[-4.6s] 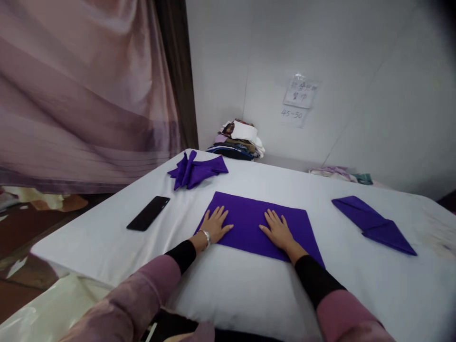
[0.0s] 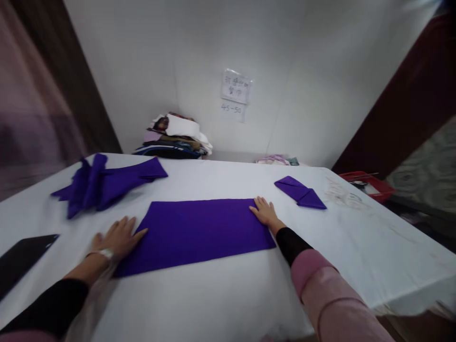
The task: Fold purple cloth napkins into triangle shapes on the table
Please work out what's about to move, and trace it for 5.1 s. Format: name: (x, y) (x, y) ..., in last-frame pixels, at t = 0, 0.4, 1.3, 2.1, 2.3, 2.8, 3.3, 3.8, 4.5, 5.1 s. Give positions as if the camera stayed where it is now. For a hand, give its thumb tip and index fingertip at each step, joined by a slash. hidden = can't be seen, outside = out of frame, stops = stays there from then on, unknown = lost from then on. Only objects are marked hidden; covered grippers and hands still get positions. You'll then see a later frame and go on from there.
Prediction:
purple cloth napkin: (203, 231) (203, 231) (203, 231) (203, 231) (203, 231) (203, 231) (203, 231) (203, 231) (212, 239) (206, 243)
left hand: (140, 228)/(134, 219) (213, 214)/(207, 204) (179, 241)/(174, 225) (177, 240)/(173, 224) (189, 239)/(182, 223) (164, 243)/(157, 229) (189, 223)/(184, 211) (190, 220)/(183, 209) (148, 241)/(137, 231) (135, 252)/(124, 243)
right hand: (250, 207)/(255, 199) (253, 209)/(255, 201) (240, 210)/(246, 201) (259, 234)/(262, 220) (244, 238)/(247, 220) (241, 239)/(242, 223) (208, 225)/(210, 210) (246, 206)/(250, 198) (257, 216)/(260, 206) (260, 230)/(260, 219)

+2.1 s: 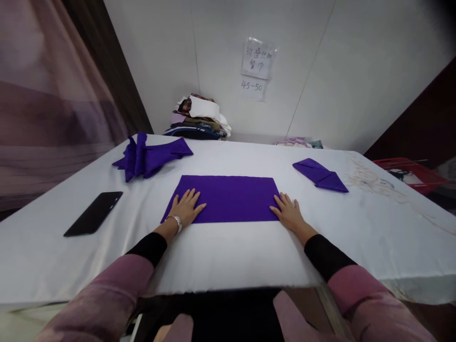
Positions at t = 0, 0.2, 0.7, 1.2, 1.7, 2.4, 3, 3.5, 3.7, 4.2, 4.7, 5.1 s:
purple cloth napkin: (227, 199) (227, 199) (227, 199) (227, 199) (227, 199) (232, 201) (228, 202) (231, 201) (250, 201) (265, 193) (263, 193) (260, 193)
left hand: (203, 204)/(199, 192) (212, 204)/(206, 192) (193, 205)/(188, 194) (212, 192)/(208, 182) (212, 190)/(206, 182) (181, 202)/(173, 194) (173, 208)/(165, 202) (180, 196)/(172, 190) (222, 182)/(215, 173) (274, 224)/(278, 207) (253, 220)/(258, 216) (253, 220)/(258, 217)
right hand: (273, 208)/(276, 196) (259, 208)/(263, 194) (256, 209)/(258, 197) (228, 195)/(230, 184) (262, 183)/(266, 177) (272, 192)/(275, 185) (274, 205)/(275, 196) (261, 218)/(258, 207) (265, 210)/(260, 202) (277, 201)/(272, 201) (276, 200)/(272, 199) (272, 191)/(271, 188)

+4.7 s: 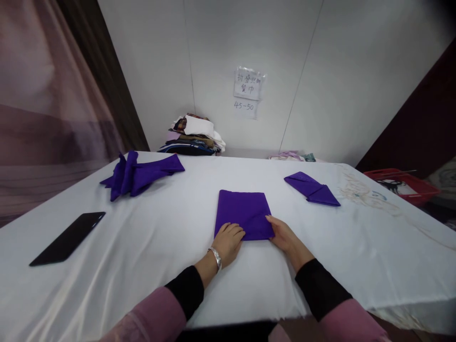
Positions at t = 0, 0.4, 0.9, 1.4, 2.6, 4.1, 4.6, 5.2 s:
left hand: (241, 241)/(247, 235) (241, 240)/(247, 236) (241, 241)/(247, 236) (241, 241)/(247, 237) (240, 241)/(244, 235) (235, 238)/(239, 232) (219, 243)/(223, 242) (231, 237)/(233, 233)
right hand: (265, 217)/(261, 216) (262, 208)/(261, 204) (259, 204)/(262, 195) (262, 203)/(265, 193) (267, 202)/(266, 191) (275, 238)/(269, 231) (277, 241)/(270, 238) (279, 242)/(271, 239)

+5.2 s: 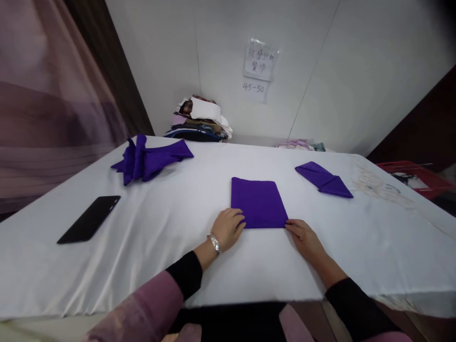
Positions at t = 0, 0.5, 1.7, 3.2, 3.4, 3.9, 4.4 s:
left hand: (245, 223)/(246, 220) (261, 238)/(259, 215) stops
right hand: (291, 230)/(282, 227) (260, 223)/(252, 209) unknown

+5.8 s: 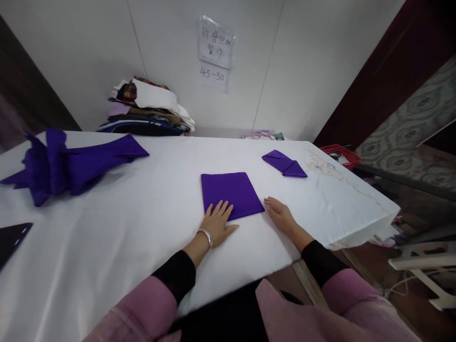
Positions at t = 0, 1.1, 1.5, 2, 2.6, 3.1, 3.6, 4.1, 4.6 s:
purple cloth napkin: (231, 194) (231, 194) (229, 196) (223, 204) (218, 211) stops
left hand: (237, 224)/(233, 206) (226, 215)/(226, 208) (208, 191)/(201, 184) (198, 206)/(186, 194) (205, 220)/(209, 212) (209, 222)/(209, 206) (211, 217)/(208, 203) (242, 223)/(234, 206) (201, 211)/(191, 198)
right hand: (267, 206)/(263, 201) (257, 215)/(250, 211) (259, 214)/(250, 212) (257, 205)/(250, 205) (222, 236)/(217, 214) (193, 250)/(194, 219) (220, 262)/(215, 232) (220, 263)/(215, 235) (220, 262)/(216, 231)

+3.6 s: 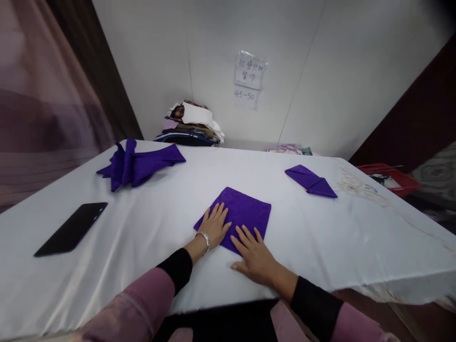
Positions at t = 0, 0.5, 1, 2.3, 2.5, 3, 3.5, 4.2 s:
left hand: (229, 222)/(228, 209) (258, 234)/(252, 216) (221, 215)/(214, 201) (218, 225)/(213, 207) (222, 231)/(219, 214) (209, 207)/(207, 203) (211, 237)/(209, 220) (237, 250)/(238, 247)
right hand: (233, 268)/(231, 238) (232, 269)/(231, 240) (233, 269)/(232, 237) (267, 221)/(260, 215) (272, 209)/(267, 198) (267, 219)/(268, 206) unknown

